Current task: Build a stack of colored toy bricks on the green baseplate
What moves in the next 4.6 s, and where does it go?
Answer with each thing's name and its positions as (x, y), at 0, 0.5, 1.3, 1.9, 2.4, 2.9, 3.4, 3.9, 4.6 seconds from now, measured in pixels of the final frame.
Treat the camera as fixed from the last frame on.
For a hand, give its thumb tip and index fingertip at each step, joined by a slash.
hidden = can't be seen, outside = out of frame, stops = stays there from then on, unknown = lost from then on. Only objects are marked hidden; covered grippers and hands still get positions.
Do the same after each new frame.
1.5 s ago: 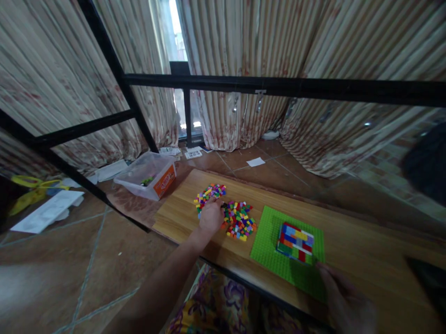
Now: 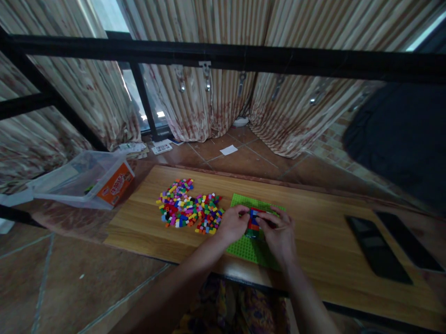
small black brick: hidden hidden hidden hidden hidden (190, 200) (251, 247) (260, 220) (255, 213)
left hand: (247, 216)/(252, 213) (252, 215)/(252, 213) (194, 203)/(200, 200) (190, 200)/(195, 201) (189, 203)/(194, 200) (195, 204)/(198, 207) (254, 244)/(250, 248) (243, 219)/(247, 219) (249, 213)/(252, 210)
right hand: (259, 217)/(258, 216) (258, 216)/(258, 214) (288, 228)/(287, 224) (286, 239)/(285, 236) (285, 240)/(283, 237) (283, 239)/(281, 237) (253, 254)/(248, 244) (260, 222)/(258, 221) (265, 218)/(263, 218)

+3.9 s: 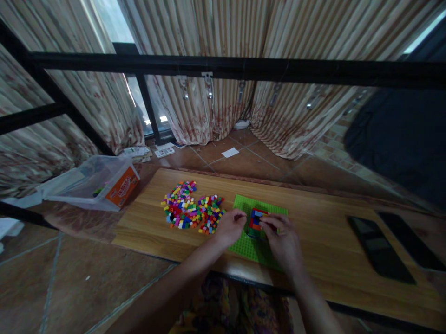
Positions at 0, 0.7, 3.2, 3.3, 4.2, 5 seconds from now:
small black brick: hidden hidden (171, 220) (172, 220) (246, 244) (268, 220)
left hand: (245, 219)/(249, 220) (251, 214)/(254, 211) (175, 222)/(178, 219) (175, 222)/(178, 219) (246, 246)/(247, 242) (252, 213)/(253, 207)

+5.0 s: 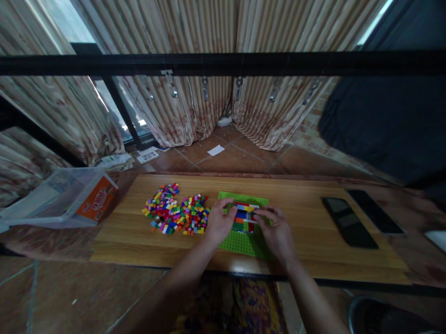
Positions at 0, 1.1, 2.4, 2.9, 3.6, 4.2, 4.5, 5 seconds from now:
small black brick: hidden hidden hidden (177, 223) (255, 214) (252, 212) stops
left hand: (235, 208)/(235, 202) (242, 208)/(242, 200) (153, 234)/(158, 225) (154, 233)/(157, 225) stops
right hand: (256, 215)/(254, 213) (254, 213)/(258, 204) (163, 219)/(163, 223) (176, 225)/(179, 224) (259, 214)/(256, 216) (253, 212)/(254, 204) (252, 212)/(253, 205) (278, 213)/(277, 209)

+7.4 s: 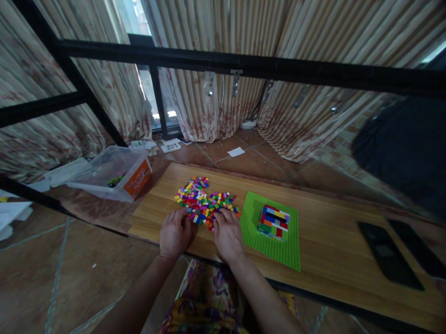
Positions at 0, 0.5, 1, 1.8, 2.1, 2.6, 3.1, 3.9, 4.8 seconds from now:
small dark brick: hidden hidden hidden (254, 220) (294, 231) (287, 221) (286, 221) hidden hidden
right hand: (218, 221)/(212, 215) (236, 233)/(230, 228) (233, 223)/(229, 220) (254, 219)/(251, 220) (297, 229)/(294, 230) (290, 221)/(288, 220) (289, 220)/(287, 213) (291, 220)/(294, 211) (268, 230)/(295, 219)

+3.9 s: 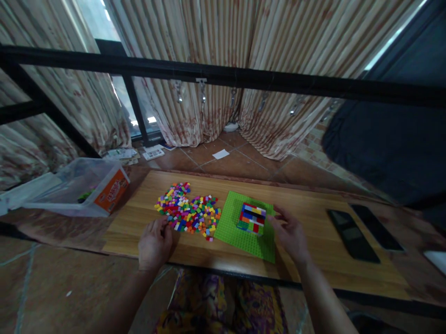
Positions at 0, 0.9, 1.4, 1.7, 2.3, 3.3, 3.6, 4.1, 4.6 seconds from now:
green baseplate with brick stack: (248, 225) (258, 231) (255, 237) stops
small blue brick: hidden hidden hidden hidden hidden (207, 226) (207, 231) (211, 241) hidden
left hand: (168, 226)/(169, 220) (169, 227)/(169, 219) (169, 228)/(171, 221) (170, 228)/(171, 220) (169, 229)/(172, 221) (176, 229)/(176, 222) (210, 234)/(212, 236) (214, 240)/(216, 246) (198, 228)/(201, 229)
right hand: (268, 217)/(272, 207) (249, 229)/(273, 215) (242, 236)/(264, 220) (202, 232)/(203, 226) (209, 223)/(206, 220) (211, 223)/(210, 216) (212, 233)/(213, 225) (216, 240)/(214, 242) (272, 236)/(271, 237)

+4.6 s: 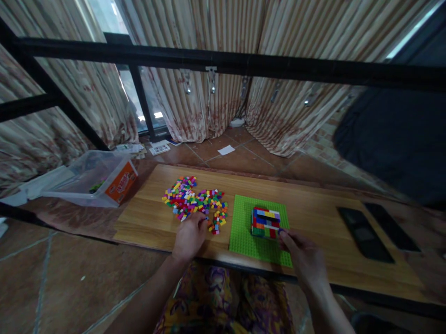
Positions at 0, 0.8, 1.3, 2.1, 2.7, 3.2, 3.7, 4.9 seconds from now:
small green brick: hidden hidden hidden (207, 216) (210, 228) (209, 221) (209, 227) hidden
left hand: (204, 221)/(207, 222) (205, 230)/(208, 227) (215, 238)/(216, 236) (205, 221)/(204, 214) (209, 227)/(212, 234) (205, 222)/(208, 229) (209, 226)/(210, 235) (175, 189)/(176, 190)
right hand: (279, 231)/(278, 232) (225, 223)/(221, 224) (219, 208)/(217, 207) (211, 216)/(209, 217) (213, 227)/(211, 228) (212, 219)/(209, 216) (210, 228)/(209, 229) (226, 232)/(219, 232)

